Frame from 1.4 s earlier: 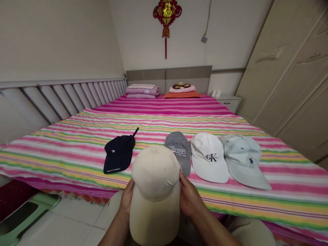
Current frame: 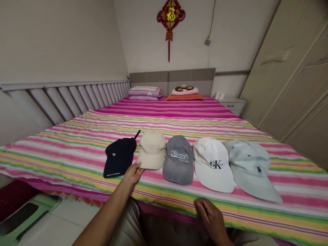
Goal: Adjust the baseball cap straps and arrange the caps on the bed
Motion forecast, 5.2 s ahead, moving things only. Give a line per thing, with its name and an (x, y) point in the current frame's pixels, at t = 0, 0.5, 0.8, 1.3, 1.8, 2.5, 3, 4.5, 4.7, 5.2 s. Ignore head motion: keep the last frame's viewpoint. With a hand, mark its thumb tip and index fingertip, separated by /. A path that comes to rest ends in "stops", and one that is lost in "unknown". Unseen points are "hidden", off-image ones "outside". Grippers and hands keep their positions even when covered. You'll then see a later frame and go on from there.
dark navy baseball cap: (119, 156) (119, 156) (119, 156) (119, 156) (119, 156) (118, 153) (179, 192) (195, 231) (196, 235) (197, 239)
left hand: (142, 163)/(141, 159) (140, 166)/(140, 161) (140, 167)/(139, 161) (139, 168)/(138, 162) (133, 171)/(134, 172) (115, 177)/(112, 168) (156, 228)/(160, 212) (166, 189)/(170, 183) (174, 197)/(174, 190) (180, 191)/(182, 186)
right hand: (198, 203)/(196, 205) (198, 203)/(195, 206) (197, 204)/(195, 207) (196, 204)/(195, 207) (197, 204)/(195, 207) (195, 205)/(194, 208) (195, 205)/(186, 189) (238, 224)/(226, 217) (228, 222)/(220, 220) (239, 209)/(230, 209)

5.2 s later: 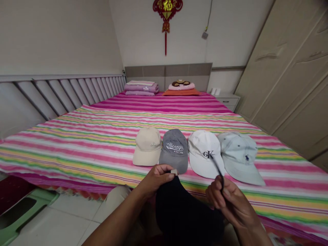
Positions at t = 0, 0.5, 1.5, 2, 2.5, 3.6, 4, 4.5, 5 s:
dark navy baseball cap: (187, 214) (187, 213) (185, 217) (183, 215) (184, 216) (182, 218) stops
left hand: (174, 176)/(175, 172) (176, 175)/(177, 168) (184, 184)/(181, 175) (171, 171)/(172, 167) (172, 171)/(172, 167) (175, 175)/(176, 170) (174, 175)/(176, 171) (175, 177)/(176, 171) (176, 178)/(176, 172)
right hand: (224, 188)/(217, 188) (208, 171)/(203, 175) (184, 174)/(188, 181) (189, 173)/(192, 180) (186, 177)/(189, 184) (183, 176)/(185, 182) (183, 176)/(183, 181) (182, 176)/(184, 183) (181, 174)/(184, 183)

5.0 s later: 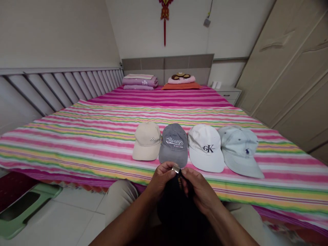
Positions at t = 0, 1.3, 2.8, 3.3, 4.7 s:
left hand: (175, 172)/(176, 167) (178, 175)/(177, 169) (179, 180)/(178, 174) (176, 178)/(175, 170) (177, 179)/(176, 180)
right hand: (181, 168)/(184, 177) (181, 172)/(184, 177) (181, 176)/(186, 175) (182, 173)/(184, 177) (182, 177)/(187, 183)

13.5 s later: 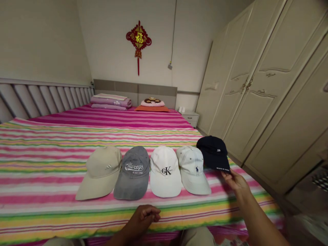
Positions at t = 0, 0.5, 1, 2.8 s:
dark navy baseball cap: (214, 153) (216, 161) (218, 169) (218, 169)
left hand: (157, 215)/(160, 213) (156, 215)/(160, 215) (156, 216)/(161, 216) (99, 200)/(99, 204)

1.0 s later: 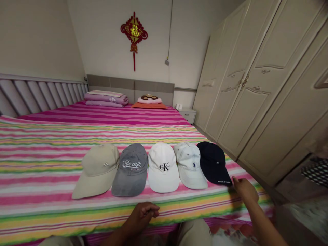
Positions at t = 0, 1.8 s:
left hand: (155, 211)/(159, 211) (97, 199)/(97, 202)
right hand: (231, 176)/(237, 182) (199, 190)/(200, 188)

